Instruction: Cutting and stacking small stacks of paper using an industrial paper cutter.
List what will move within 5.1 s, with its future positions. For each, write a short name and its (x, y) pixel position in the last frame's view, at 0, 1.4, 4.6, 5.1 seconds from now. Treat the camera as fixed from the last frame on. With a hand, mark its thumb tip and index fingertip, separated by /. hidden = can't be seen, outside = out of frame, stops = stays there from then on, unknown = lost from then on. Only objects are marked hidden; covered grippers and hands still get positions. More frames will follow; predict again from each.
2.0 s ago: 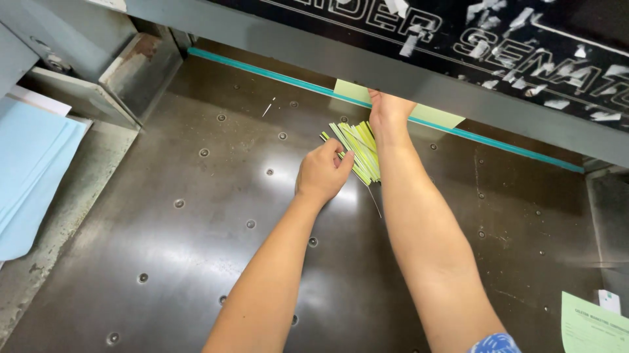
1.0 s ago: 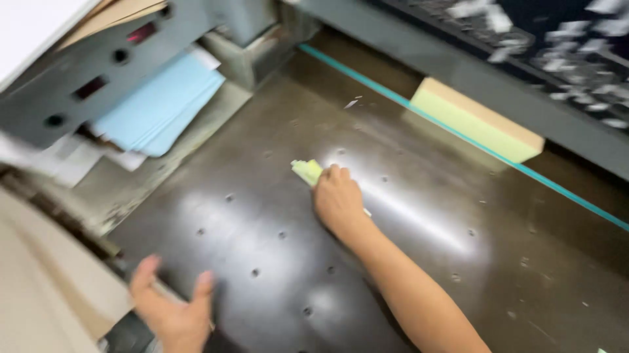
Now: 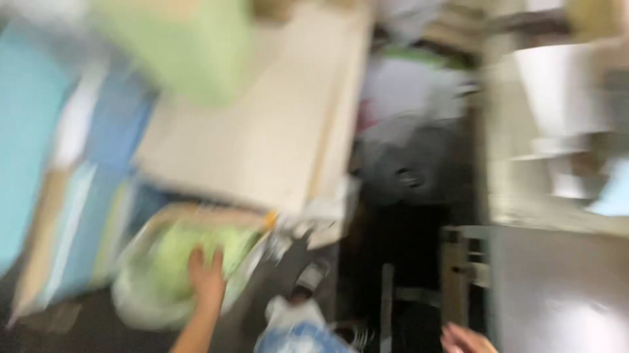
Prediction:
trimmed green pad stack with brown cover: hidden outside (215, 293) outside
left hand: (220, 252)/(197, 248) (600, 146)/(594, 136) (186, 326)/(176, 305) outside
right hand: (452, 343)/(450, 325) outside unknown

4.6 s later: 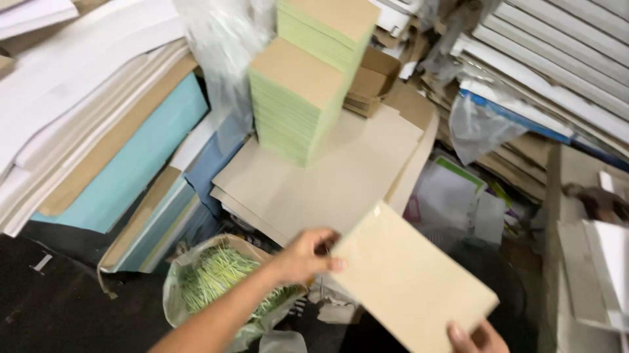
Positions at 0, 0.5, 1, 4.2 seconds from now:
trimmed green pad stack with brown cover: (413, 278) (302, 31) (299, 47) (249, 52)
left hand: (346, 264)/(345, 246) (269, 40)/(271, 49) (273, 52)/(277, 60) (301, 179)/(304, 170)

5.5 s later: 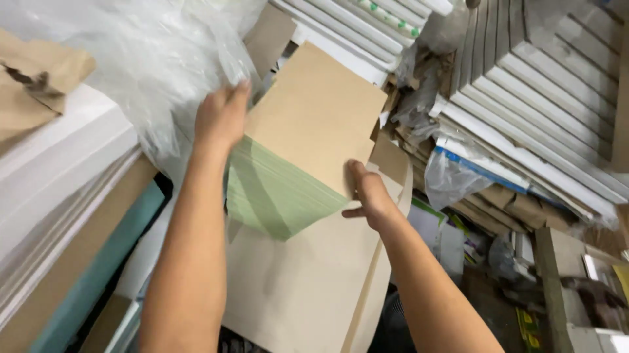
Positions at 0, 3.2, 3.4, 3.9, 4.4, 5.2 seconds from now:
right hand: (353, 160)/(344, 171) outside unknown

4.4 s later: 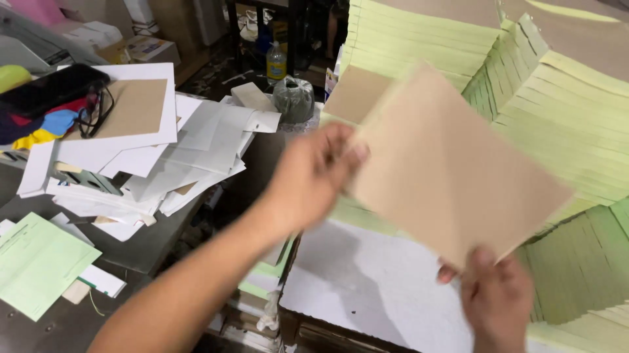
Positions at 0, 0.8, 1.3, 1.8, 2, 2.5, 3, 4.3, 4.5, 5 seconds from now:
single green pad with brown cover: (452, 167) (387, 108) (396, 99) (399, 104) (400, 103) (396, 98) hidden hidden hidden hidden
untrimmed green pad stack with brown cover: (356, 98) (356, 98) (400, 117) (406, 117) (404, 117) (406, 114) outside outside outside outside
left hand: (366, 152)/(369, 151) (329, 97)/(317, 106) (356, 73)/(341, 82) (362, 76)/(346, 94) (361, 68)/(345, 90) (370, 88)/(357, 89) outside outside outside outside
right hand: (482, 249)/(470, 236) (432, 145)/(448, 126) (428, 150)/(438, 136) (442, 169)/(463, 148) (450, 164)/(457, 156) (459, 176)/(448, 170) (281, 324)/(268, 259) outside outside outside

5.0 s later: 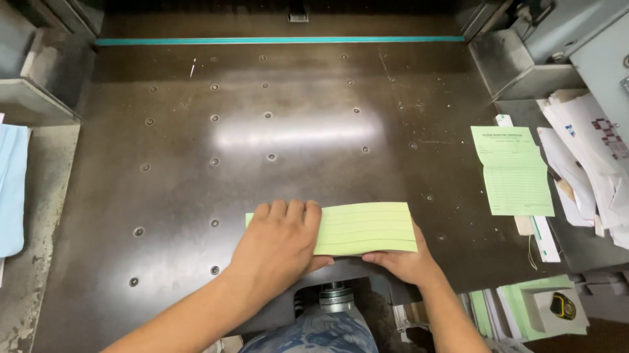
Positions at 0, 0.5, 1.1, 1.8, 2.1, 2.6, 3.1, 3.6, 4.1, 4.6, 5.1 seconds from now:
untrimmed green pad stack with brown cover: (334, 229) (292, 222) (296, 222) (317, 232) (327, 229) (345, 207) (291, 68) (282, 60) (275, 53) (270, 48) (301, 30)
left hand: (325, 263)/(304, 206) (309, 241)/(276, 199) (296, 250)/(263, 196) (249, 268)/(240, 204) (253, 259)/(248, 207) (306, 157)/(305, 153) (248, 106)/(242, 103) (245, 104)/(240, 102) (246, 101)/(240, 100) (248, 103)/(242, 101) (247, 109)/(243, 106)
right hand: (364, 257)/(375, 221) (323, 253)/(309, 184) (373, 244)/(362, 190) (375, 247)/(369, 210) (379, 243)/(376, 205) (395, 244)/(386, 240) (323, 103)/(321, 106) (301, 12)/(288, 16) (298, 6)/(281, 13) (302, 18)/(289, 24) (353, 145)/(346, 139)

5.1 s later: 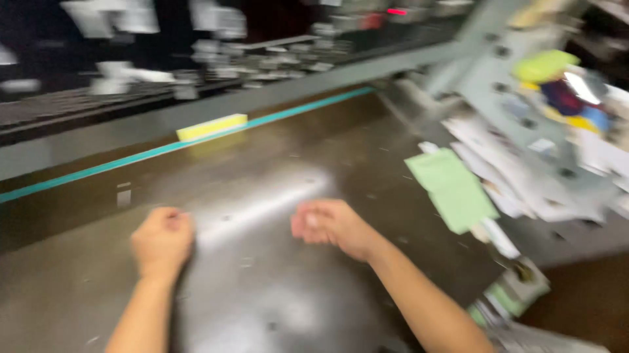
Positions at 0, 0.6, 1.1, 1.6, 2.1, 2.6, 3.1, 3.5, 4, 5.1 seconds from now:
untrimmed green pad stack with brown cover: hidden outside outside outside outside outside outside (428, 297) (341, 271) (324, 261)
left hand: (180, 220)/(175, 216) (439, 265)/(442, 253) outside outside outside outside outside (416, 346)/(379, 288) (307, 317)/(277, 277) (285, 318)/(247, 279)
right hand: (309, 218)/(299, 211) outside outside outside outside outside outside (479, 299)/(457, 252) (383, 269)/(367, 228) (374, 260)/(362, 224)

